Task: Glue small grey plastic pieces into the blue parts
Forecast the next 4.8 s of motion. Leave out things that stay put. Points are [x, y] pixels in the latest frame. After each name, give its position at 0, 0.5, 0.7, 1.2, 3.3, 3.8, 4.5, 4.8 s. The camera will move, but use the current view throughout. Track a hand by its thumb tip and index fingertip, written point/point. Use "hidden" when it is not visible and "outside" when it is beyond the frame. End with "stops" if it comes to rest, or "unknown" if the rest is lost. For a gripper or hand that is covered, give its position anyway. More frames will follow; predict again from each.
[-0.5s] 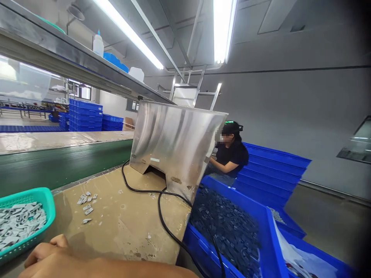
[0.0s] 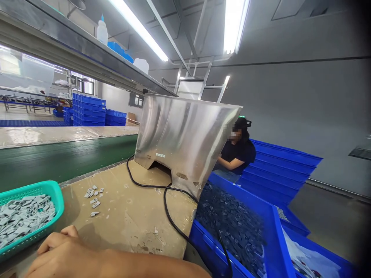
small grey plastic piece: hidden [2, 207] outside outside hidden hidden hidden hidden
right hand: outside [11, 208]/[3, 212] outside outside [15, 226]/outside [42, 209]/[2, 213] [16, 219]/outside [19, 219]/[2, 214]

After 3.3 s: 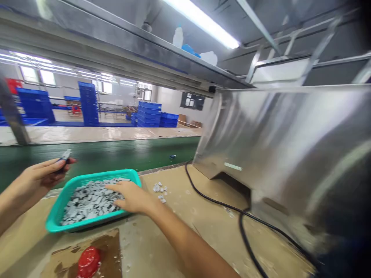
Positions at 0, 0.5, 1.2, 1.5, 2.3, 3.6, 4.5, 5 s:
blue plastic part with pale tip: hidden [60, 173] [27, 177] [27, 177] [27, 177] hidden hidden hidden
blue plastic part with pale tip: [173, 157] [173, 157] [173, 157] [173, 157] [173, 157] [173, 157] [108, 166] [87, 156]
small grey plastic piece: hidden hidden hidden hidden hidden hidden [134, 224] [115, 260]
right hand: [117, 204]/[106, 194] [128, 196]/[110, 190] [116, 198]/[108, 182] [117, 198]/[109, 191] [124, 192]/[113, 188] [123, 180]/[117, 184] [142, 221]/[135, 225] [123, 255]/[113, 266]

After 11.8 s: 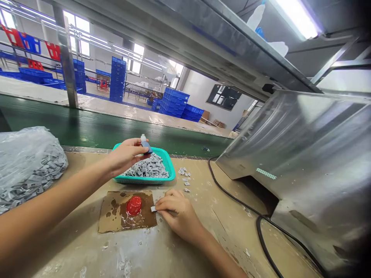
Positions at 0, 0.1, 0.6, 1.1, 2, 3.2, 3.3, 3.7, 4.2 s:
blue plastic part with pale tip: [146, 144] [147, 140] [142, 139] [146, 148] [151, 154] [159, 176] [161, 176] [156, 158] [160, 149]
small grey plastic piece: [154, 208] [155, 213] [155, 216] [154, 219] [153, 220] [168, 174] [170, 174] [170, 156] [165, 154]
left hand: [150, 148]/[151, 144] [150, 145]/[151, 143] [148, 145]/[146, 138] [153, 158]/[153, 151] [158, 158]/[159, 154] [171, 183]/[167, 180] [173, 183]/[169, 179] [175, 164]/[172, 156] [168, 153]/[170, 155]
right hand: [160, 206]/[155, 213] [160, 209]/[155, 216] [162, 214]/[156, 222] [161, 216]/[156, 225] [161, 218]/[156, 225] [177, 175]/[170, 177] [178, 175]/[171, 177] [175, 180]/[172, 159] [164, 184]/[162, 160]

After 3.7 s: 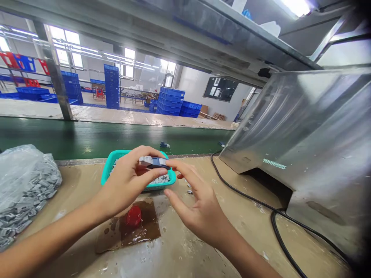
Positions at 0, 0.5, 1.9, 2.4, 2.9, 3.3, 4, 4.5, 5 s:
blue plastic part with pale tip: [154, 162] [159, 152] hidden hidden [57, 153] stops
blue plastic part with pale tip: [165, 145] [165, 145] [165, 145] [165, 145] [165, 145] [165, 145] [99, 146] [122, 124] [154, 158]
small grey plastic piece: hidden hidden hidden hidden hidden [178, 182] [154, 218] [156, 225] [157, 232]
left hand: [168, 170]/[165, 161] [161, 158]/[164, 159] unknown
right hand: [172, 187]/[164, 164] [161, 192]/[154, 166] [155, 178]/[150, 174] [166, 173]/[160, 166] [182, 164]/[174, 158] [182, 182]/[180, 182] [162, 215]/[155, 221] [164, 220]/[155, 229] [162, 229]/[156, 239]

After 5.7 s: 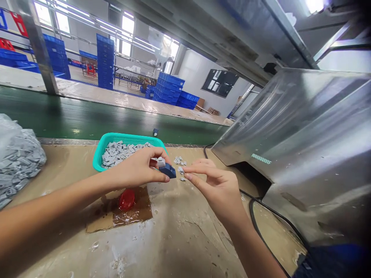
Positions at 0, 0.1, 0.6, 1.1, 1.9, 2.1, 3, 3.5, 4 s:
blue plastic part with pale tip: [167, 169] [168, 170] [169, 155] [174, 145] [149, 105] [100, 112] [64, 110] stops
blue plastic part with pale tip: [155, 132] [155, 132] [155, 132] [155, 132] [155, 132] [155, 132] [109, 125] [133, 121] [151, 148]
small grey plastic piece: [180, 169] [179, 168] [175, 160] [160, 155] hidden hidden hidden hidden hidden
small grey plastic piece: hidden hidden hidden hidden hidden hidden hidden [157, 148] [167, 155]
left hand: [170, 178]/[170, 167] [171, 180]/[170, 169] [178, 165]/[179, 160] [167, 147]/[172, 147] [132, 120]/[134, 123] [102, 122]/[99, 124] [115, 125]/[115, 126] [126, 124]/[136, 115] [170, 156]/[166, 149]
right hand: [186, 173]/[183, 171] [185, 171]/[180, 169] [187, 173]/[175, 166] [210, 170]/[209, 156] [217, 177]/[213, 162] [216, 169]/[211, 156] [164, 162]/[157, 166] [162, 148]/[159, 147] [177, 158]/[167, 159]

